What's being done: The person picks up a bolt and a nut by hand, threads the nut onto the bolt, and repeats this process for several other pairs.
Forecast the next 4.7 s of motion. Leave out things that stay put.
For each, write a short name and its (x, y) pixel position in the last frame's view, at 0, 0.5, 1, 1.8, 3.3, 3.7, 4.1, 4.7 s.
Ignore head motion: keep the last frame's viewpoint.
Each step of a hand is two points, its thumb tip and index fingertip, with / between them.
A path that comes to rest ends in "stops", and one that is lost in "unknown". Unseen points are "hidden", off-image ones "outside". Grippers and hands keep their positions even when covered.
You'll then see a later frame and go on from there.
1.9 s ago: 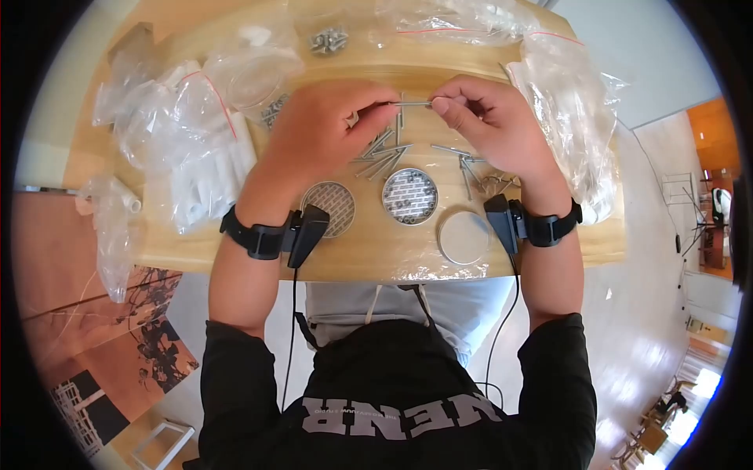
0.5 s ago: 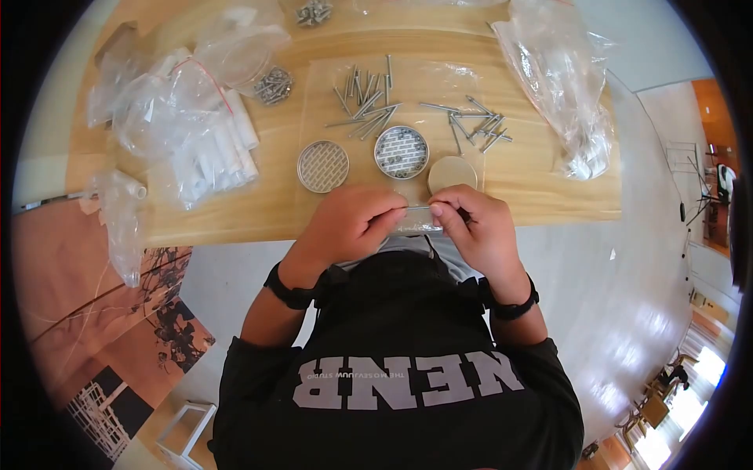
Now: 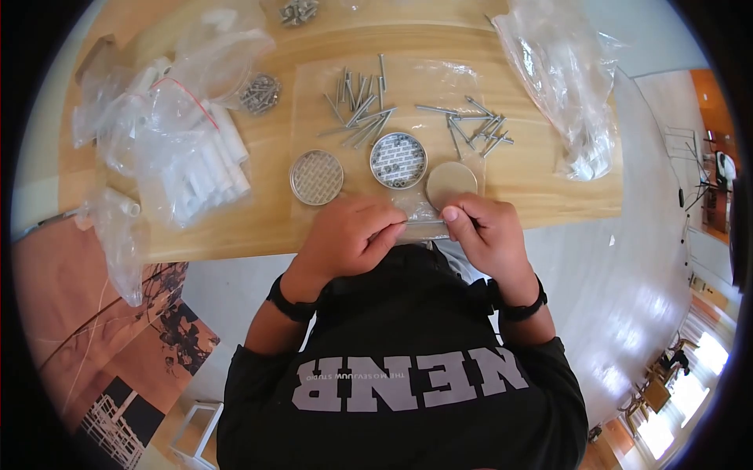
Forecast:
long silver bolt: (424, 221) (414, 221) (413, 229) (325, 109) stops
small silver nut: (446, 220) (432, 219) (442, 221) (453, 132) hidden hidden hidden hidden
long silver bolt: (473, 116) (473, 116) (473, 116) hidden (458, 190) (391, 218) (388, 215) (384, 214)
left hand: (397, 229)/(399, 224) (395, 228)/(396, 223) (386, 237)/(387, 233) (310, 123)/(302, 121) (363, 234)/(366, 224) (379, 236)/(378, 227) (369, 224)/(371, 219) (362, 225)/(365, 219)
right hand: (443, 213)/(446, 218) (433, 227)/(435, 212) (443, 222)/(444, 213) (464, 161)/(460, 146) (448, 196)/(441, 185) (402, 227)/(398, 213) (402, 222)/(406, 215) (396, 218)/(397, 207)

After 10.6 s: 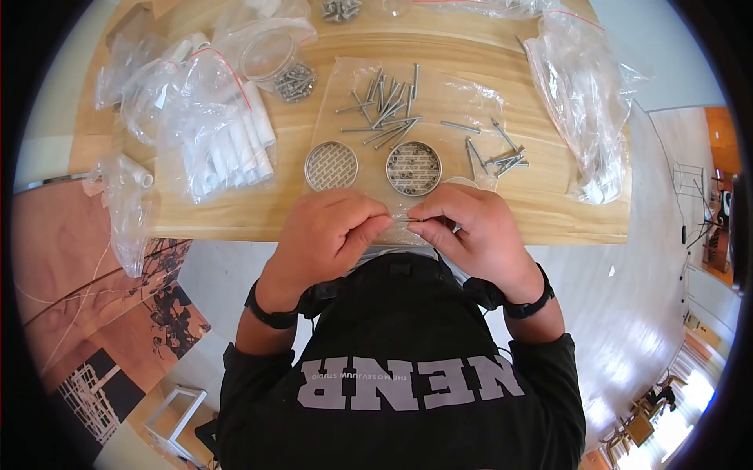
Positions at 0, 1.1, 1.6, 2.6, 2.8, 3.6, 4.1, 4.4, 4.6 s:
long silver bolt: (399, 220) (399, 226) (392, 228) (384, 237) (389, 230) stops
small silver nut: (409, 220) (410, 225) (409, 227) (404, 236) (410, 230) stops
left hand: (385, 224)/(379, 220) (386, 229)/(379, 224) (385, 233)/(381, 224) (360, 236)/(352, 233) (383, 241)/(378, 235) (385, 227)/(377, 221) (373, 232)/(365, 230) (383, 234)/(381, 222) (373, 231)/(366, 225)
right hand: (415, 227)/(419, 218) (416, 233)/(420, 225) (415, 236)/(420, 225) (409, 242)/(416, 232) (416, 239)/(427, 231) (419, 241)/(432, 233) (413, 245)/(426, 238) stops

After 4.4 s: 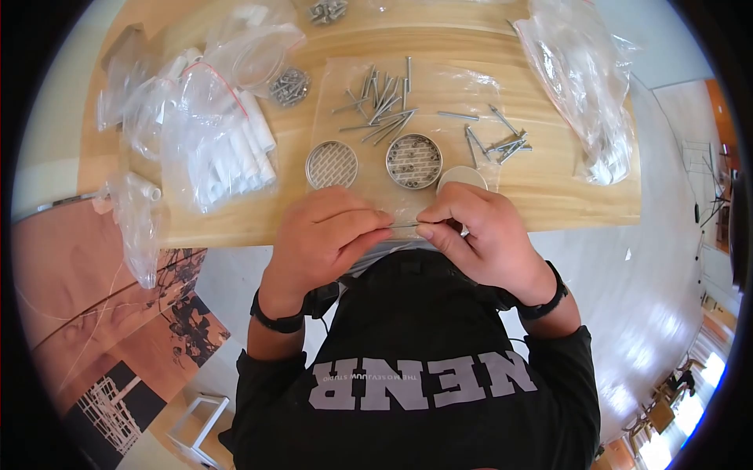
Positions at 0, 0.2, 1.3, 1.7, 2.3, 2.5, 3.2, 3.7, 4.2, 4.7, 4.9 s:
long silver bolt: (398, 227) (395, 226) (338, 106) stops
small silver nut: (418, 224) (416, 225) (415, 157) hidden hidden hidden hidden hidden hidden hidden hidden
long silver bolt: (471, 148) (471, 148) hidden hidden hidden hidden (457, 198) (414, 221) (416, 220) (417, 214) (415, 213)
left hand: (384, 229)/(381, 217) (375, 227)/(367, 221) (332, 124)/(319, 118) (317, 200)/(315, 189) (333, 220)/(334, 213) (336, 223)/(339, 215) (375, 240)/(375, 226) (400, 240)/(403, 228) (393, 231)/(396, 220) (398, 223)/(397, 217) (398, 223)/(398, 214)
right hand: (421, 231)/(433, 225) (417, 234)/(428, 228) (423, 163)/(422, 154) (447, 149)/(441, 141) (477, 142)/(474, 123) (475, 135)/(471, 122) (460, 201)/(442, 176) (419, 224)/(411, 211) (423, 225)/(423, 217) (423, 214)/(428, 206) (423, 208)/(426, 197)

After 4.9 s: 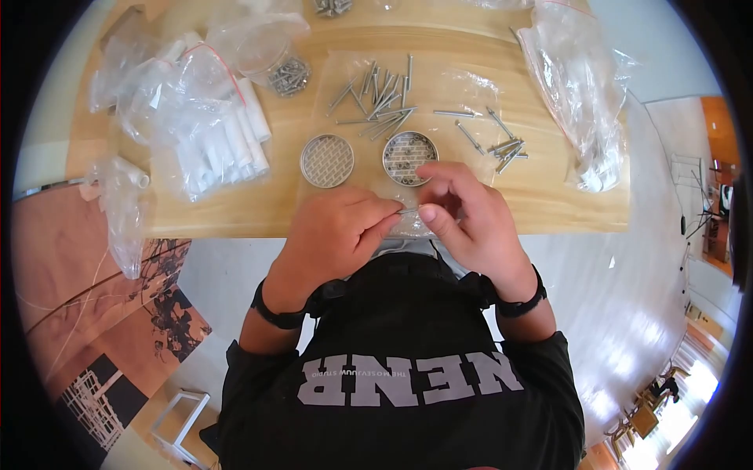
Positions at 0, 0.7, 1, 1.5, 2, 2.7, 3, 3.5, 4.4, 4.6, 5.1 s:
long silver bolt: (411, 210) (396, 214) (406, 201) (407, 187) (405, 181) (401, 179) (400, 180) (403, 185) (399, 181) stops
small silver nut: (420, 210) (406, 213) (417, 199) (415, 185) (413, 179) (411, 178) (406, 179) (414, 181) (413, 178) (410, 179) (403, 181)
left hand: (394, 220)/(394, 211) (375, 223)/(380, 214) (385, 213)/(387, 205) (390, 201)/(390, 192) (388, 194)/(387, 185) (383, 195)/(381, 188) stops
right hand: (420, 205)/(424, 194) (407, 217)/(412, 211) (406, 208)/(407, 194) (413, 195)/(416, 182) (418, 180)/(419, 176) (411, 189)/(411, 174) (407, 188)/(416, 184) (408, 186)/(416, 189) (400, 184)/(400, 170) (408, 181)/(411, 182) (405, 181)/(405, 170)

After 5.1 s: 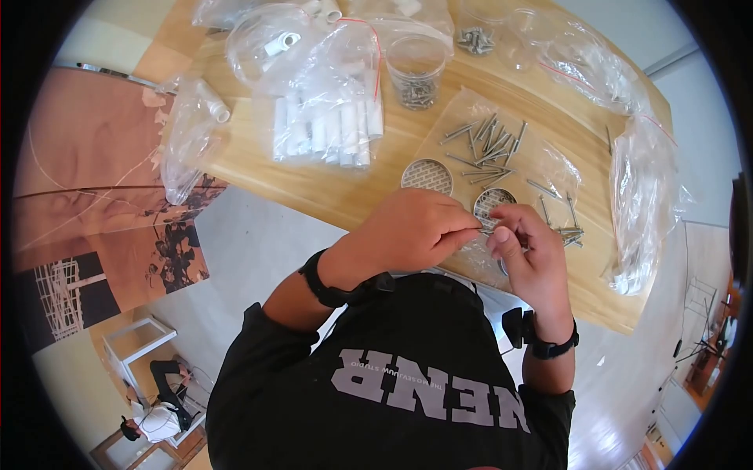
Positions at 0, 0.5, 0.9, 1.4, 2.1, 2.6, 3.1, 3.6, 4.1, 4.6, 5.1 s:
long silver bolt: (486, 230) (483, 234) (473, 246) (482, 241) (481, 243) (474, 257) (481, 249) (476, 263) (477, 258) (472, 273) (472, 263)
small silver nut: (493, 231) (489, 235) (484, 248) (491, 244) (501, 247) (486, 260) (501, 258) (488, 267) (494, 262) (484, 276) (488, 266)
left hand: (470, 238)/(472, 230) (467, 237)/(468, 235) (466, 237)/(440, 261) (467, 240)/(467, 233) (467, 249)/(466, 241) (469, 251)/(439, 266) (468, 264)/(458, 255) (467, 268)/(443, 268) (467, 254)/(463, 249) (457, 277)/(438, 285) (459, 264)/(453, 256)
right hand: (494, 233)/(498, 223) (493, 239)/(499, 228) (496, 260)/(497, 251) (498, 253)/(504, 245) (500, 256)/(510, 250) (488, 263)/(498, 259) (496, 269)/(510, 264) (487, 269)/(500, 264) (491, 270)/(504, 265) (482, 283)/(496, 277) (488, 271)/(501, 269)

